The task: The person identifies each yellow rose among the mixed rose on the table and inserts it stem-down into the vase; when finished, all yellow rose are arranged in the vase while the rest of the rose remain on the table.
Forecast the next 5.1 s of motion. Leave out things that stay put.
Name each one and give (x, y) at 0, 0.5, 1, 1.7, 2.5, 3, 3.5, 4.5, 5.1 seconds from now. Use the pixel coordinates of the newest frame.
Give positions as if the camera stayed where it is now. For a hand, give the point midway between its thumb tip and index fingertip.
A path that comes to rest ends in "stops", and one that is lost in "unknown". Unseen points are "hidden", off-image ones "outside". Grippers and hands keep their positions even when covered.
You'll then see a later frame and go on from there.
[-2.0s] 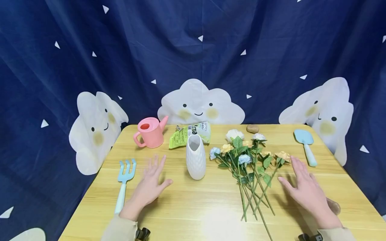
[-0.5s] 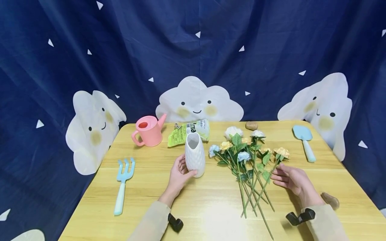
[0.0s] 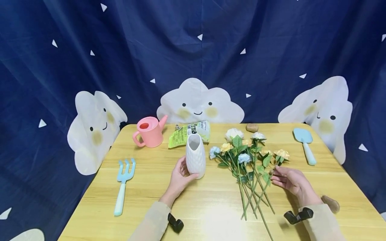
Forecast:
yellow rose: (282, 155) (275, 152) (277, 143) (261, 127) (239, 94) (225, 66) (209, 71) (184, 100) (179, 114)
right hand: (274, 168) (274, 170) (275, 164) (258, 150) (232, 118) (216, 93) (202, 98) (187, 124) (187, 135)

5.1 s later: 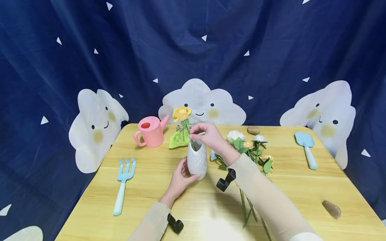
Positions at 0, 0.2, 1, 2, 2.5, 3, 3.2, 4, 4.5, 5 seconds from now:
yellow rose: (182, 114) (183, 119) (187, 122) (185, 124) stops
right hand: (189, 135) (190, 138) (192, 137) (223, 145) (253, 155) (267, 175) (269, 180) (262, 183) (262, 181) (266, 180)

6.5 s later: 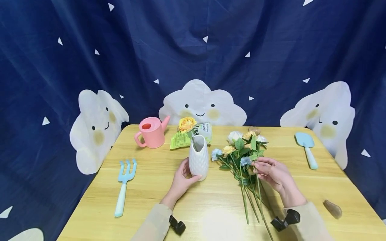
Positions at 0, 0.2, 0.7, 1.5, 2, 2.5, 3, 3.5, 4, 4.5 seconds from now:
yellow rose: (250, 136) (248, 132) (232, 127) (218, 94) (205, 75) (207, 58) (201, 71) (202, 82) (198, 87) (197, 93)
right hand: (256, 163) (251, 159) (238, 153) (222, 124) (209, 107) (204, 97) (202, 106) (201, 115) (199, 121) (199, 126)

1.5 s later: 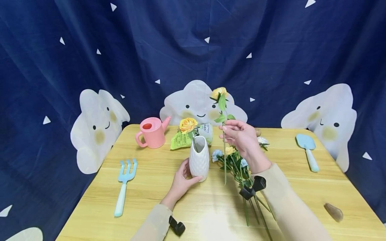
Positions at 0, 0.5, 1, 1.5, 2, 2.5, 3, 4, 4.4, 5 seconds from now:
yellow rose: (219, 94) (206, 75) (208, 59) (203, 72) (203, 82) (199, 88) (198, 94) (214, 89) (209, 97) (187, 125)
right hand: (223, 125) (210, 108) (205, 97) (203, 107) (202, 116) (200, 122) (200, 127) (206, 126) (203, 129) (195, 144)

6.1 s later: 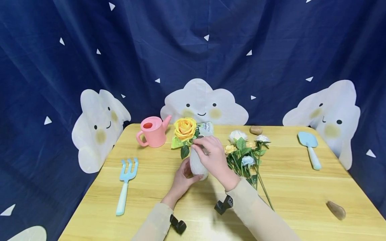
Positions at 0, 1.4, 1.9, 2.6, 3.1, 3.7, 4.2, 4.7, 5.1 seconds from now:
yellow rose: (185, 129) (202, 135) stops
yellow rose: (251, 145) (251, 145) (251, 145) (251, 145) (251, 145) (251, 145) (259, 138) (256, 129) (252, 120)
right hand: (191, 145) (204, 146) (217, 152) (259, 161) (261, 175) (259, 179) (263, 173) (258, 169) (250, 161)

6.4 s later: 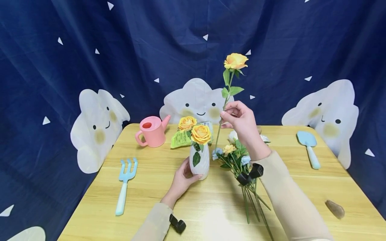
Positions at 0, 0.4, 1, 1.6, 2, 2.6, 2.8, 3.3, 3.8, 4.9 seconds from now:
yellow rose: (235, 62) (232, 48) (213, 71) (208, 82) (209, 85) (210, 87) (212, 89) (204, 99) (200, 111) (199, 113)
right hand: (222, 111) (214, 100) (203, 116) (204, 126) (204, 123) (205, 123) (205, 123) (206, 132) (209, 139) (234, 148)

